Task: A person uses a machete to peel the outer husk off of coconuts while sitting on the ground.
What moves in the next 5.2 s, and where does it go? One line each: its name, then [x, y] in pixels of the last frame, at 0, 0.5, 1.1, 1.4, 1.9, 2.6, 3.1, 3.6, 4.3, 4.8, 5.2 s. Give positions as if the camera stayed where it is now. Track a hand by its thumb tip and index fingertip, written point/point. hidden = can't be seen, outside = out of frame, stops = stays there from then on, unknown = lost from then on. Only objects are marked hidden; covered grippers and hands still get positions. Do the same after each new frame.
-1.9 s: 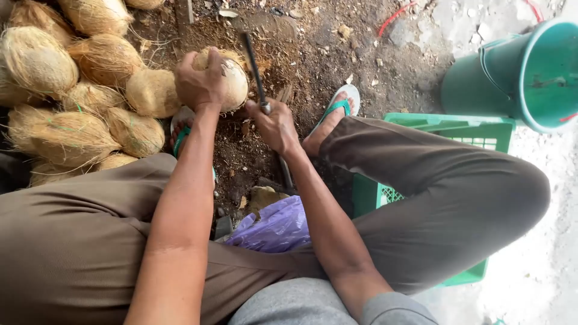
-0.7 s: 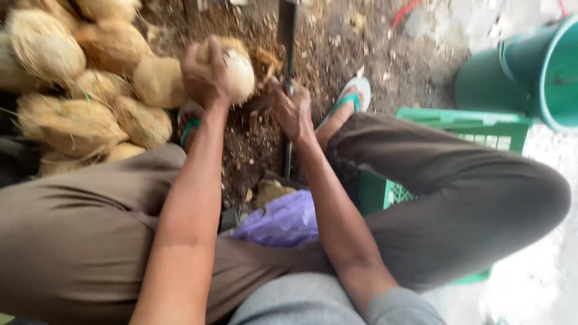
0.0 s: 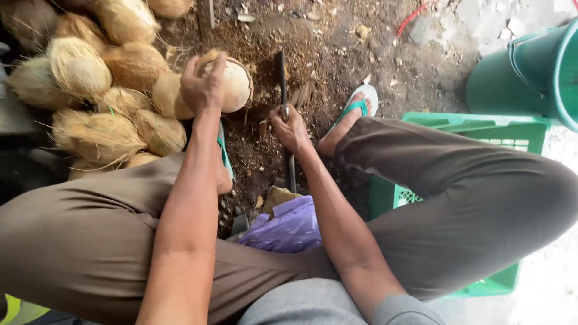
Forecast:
partly peeled coconut: [224, 82] [230, 81] [229, 82] [233, 82] [228, 79] [225, 80] [232, 78] stops
long-handled machete: [284, 107] [273, 103] [284, 96] [284, 95] [274, 103] [281, 105] [295, 88] [282, 91] [290, 82] [289, 87] [279, 93]
left hand: [220, 52]/[210, 59] [222, 58]/[200, 56] [223, 60]/[197, 54] [221, 60]/[201, 58] [207, 58]/[197, 64] [217, 50]/[196, 80] [209, 50]/[196, 54] [214, 44]/[218, 56] [220, 44]/[226, 60] [220, 43]/[225, 57] [220, 43]/[226, 65]
right hand: [273, 113]/[274, 118] [261, 105]/[267, 119] [272, 98]/[270, 114] [270, 97]/[267, 113] [257, 106]/[257, 119] [272, 113]/[279, 121] [285, 93]/[286, 100] [269, 92]/[275, 106] [269, 80]/[281, 98] [270, 84]/[280, 102] [263, 91]/[272, 109]

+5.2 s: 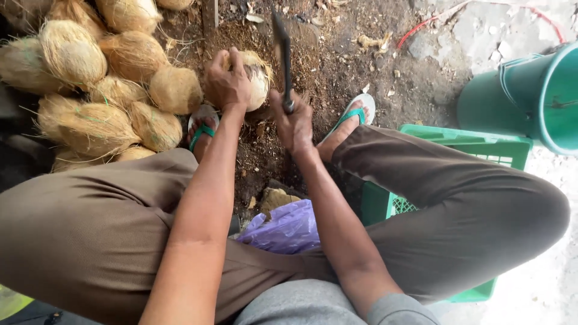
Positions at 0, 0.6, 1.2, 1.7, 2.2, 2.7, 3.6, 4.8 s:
long-handled machete: [288, 99] [282, 107] [286, 107] [286, 106] [288, 104] [282, 108] [280, 113] [291, 103]
left hand: [231, 48]/[235, 68] [234, 49]/[230, 59] [223, 48]/[231, 69] [221, 45]/[225, 66] [226, 47]/[231, 63] [224, 47]/[229, 67] [214, 38]/[226, 68] [228, 44]/[229, 65]
right hand: [272, 96]/[280, 114] [269, 107]/[279, 124] [274, 105]/[279, 124] [278, 106]/[279, 122] [274, 102]/[272, 118] [269, 106]/[273, 125] [266, 111]/[278, 129] [276, 105]/[286, 117]

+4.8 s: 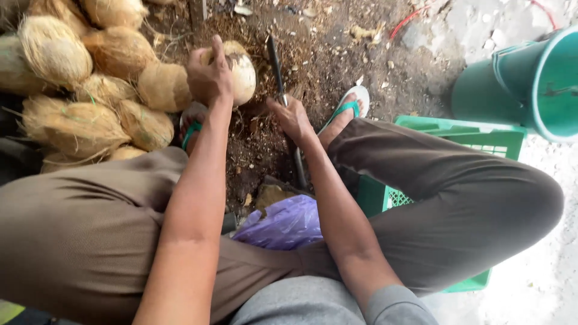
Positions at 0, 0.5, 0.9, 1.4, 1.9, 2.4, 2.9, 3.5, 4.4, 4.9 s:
long-handled machete: [283, 97] [267, 101] [268, 102] [275, 107] [271, 107] [273, 97] [266, 100] [274, 96] [272, 105] [269, 100]
left hand: [216, 37]/[218, 59] [215, 41]/[217, 61] [216, 42]/[211, 59] [211, 38]/[214, 59] [211, 40]/[211, 56] [203, 39]/[211, 60] [210, 41]/[211, 62] [220, 39]/[217, 62] [252, 57]/[208, 42] [221, 56]/[203, 52]
right hand: [268, 99]/[278, 111] [255, 101]/[264, 118] [258, 104]/[262, 120] [263, 108]/[272, 125] [258, 106]/[258, 122] [257, 95]/[270, 114] [253, 103]/[264, 119] [260, 98]/[263, 114] [259, 112]/[265, 115] [258, 99]/[261, 110]

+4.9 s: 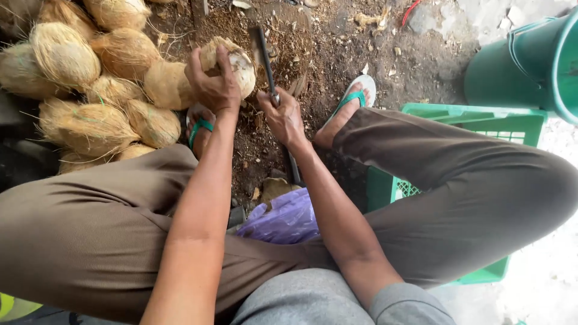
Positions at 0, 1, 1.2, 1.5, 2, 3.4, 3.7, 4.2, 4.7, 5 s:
long-handled machete: [274, 94] [289, 85] [275, 93] [284, 81] [277, 99] [271, 99] [288, 79] [282, 92] [278, 98] [290, 85]
left hand: [223, 50]/[205, 47] [203, 49]/[204, 57] [204, 50]/[204, 60] [203, 51]/[201, 59] [201, 52]/[196, 69] [231, 44]/[218, 62] [226, 45]/[221, 63] [230, 39]/[215, 51] [224, 41]/[209, 43] [219, 43]/[220, 59]
right hand: [262, 93]/[265, 104] [272, 82]/[277, 96] [262, 91]/[267, 107] [264, 76]/[270, 94] [267, 104]/[275, 112] [261, 100]/[269, 115] [271, 76]/[273, 96] [270, 93]/[276, 107] [267, 101]/[275, 115] [274, 85]/[274, 97]

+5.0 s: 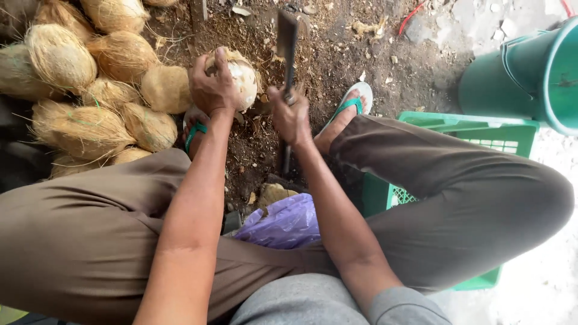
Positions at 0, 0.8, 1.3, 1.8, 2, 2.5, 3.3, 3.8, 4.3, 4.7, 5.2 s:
long-handled machete: [288, 92] [276, 102] [281, 92] [283, 84] [271, 105] [274, 95] [271, 105] [276, 99] [277, 93] [273, 97] [266, 105]
left hand: [219, 52]/[219, 67] [227, 49]/[209, 63] [217, 57]/[202, 53] [216, 57]/[203, 52] [217, 59]/[202, 53] [215, 50]/[203, 57] [213, 53]/[206, 63] [228, 55]/[207, 54] [217, 52]/[209, 64] [218, 56]/[208, 63] [209, 65]/[206, 70]
right hand: [273, 92]/[273, 104] [261, 103]/[268, 119] [271, 92]/[269, 102] [266, 79]/[276, 100] [259, 108]/[268, 124] [260, 95]/[271, 113] [260, 108]/[265, 121] [262, 98]/[271, 114] [262, 92]/[266, 110] [258, 97]/[259, 113] [252, 111]/[260, 124]

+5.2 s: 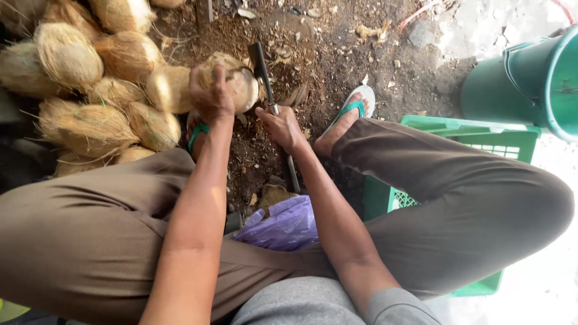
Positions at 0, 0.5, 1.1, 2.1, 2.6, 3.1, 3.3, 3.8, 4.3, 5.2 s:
long-handled machete: [273, 106] [277, 108] [276, 108] [272, 110] [276, 100] [294, 94] [274, 105] [299, 84] [290, 90] [292, 95]
left hand: [218, 63]/[215, 68] [212, 63]/[209, 64] [209, 66]/[207, 71] [196, 59]/[201, 71] [201, 58]/[204, 71] [197, 55]/[206, 67] [199, 49]/[203, 64] [218, 52]/[206, 64] [223, 40]/[224, 65] [220, 41]/[226, 59]
right hand: [259, 111]/[266, 125] [264, 114]/[265, 124] [264, 113]/[266, 125] [261, 117]/[264, 130] [260, 97]/[270, 116] [278, 94]/[281, 107] [258, 110]/[267, 126] [288, 87]/[287, 91] [276, 89]/[284, 105] [276, 89]/[284, 108]

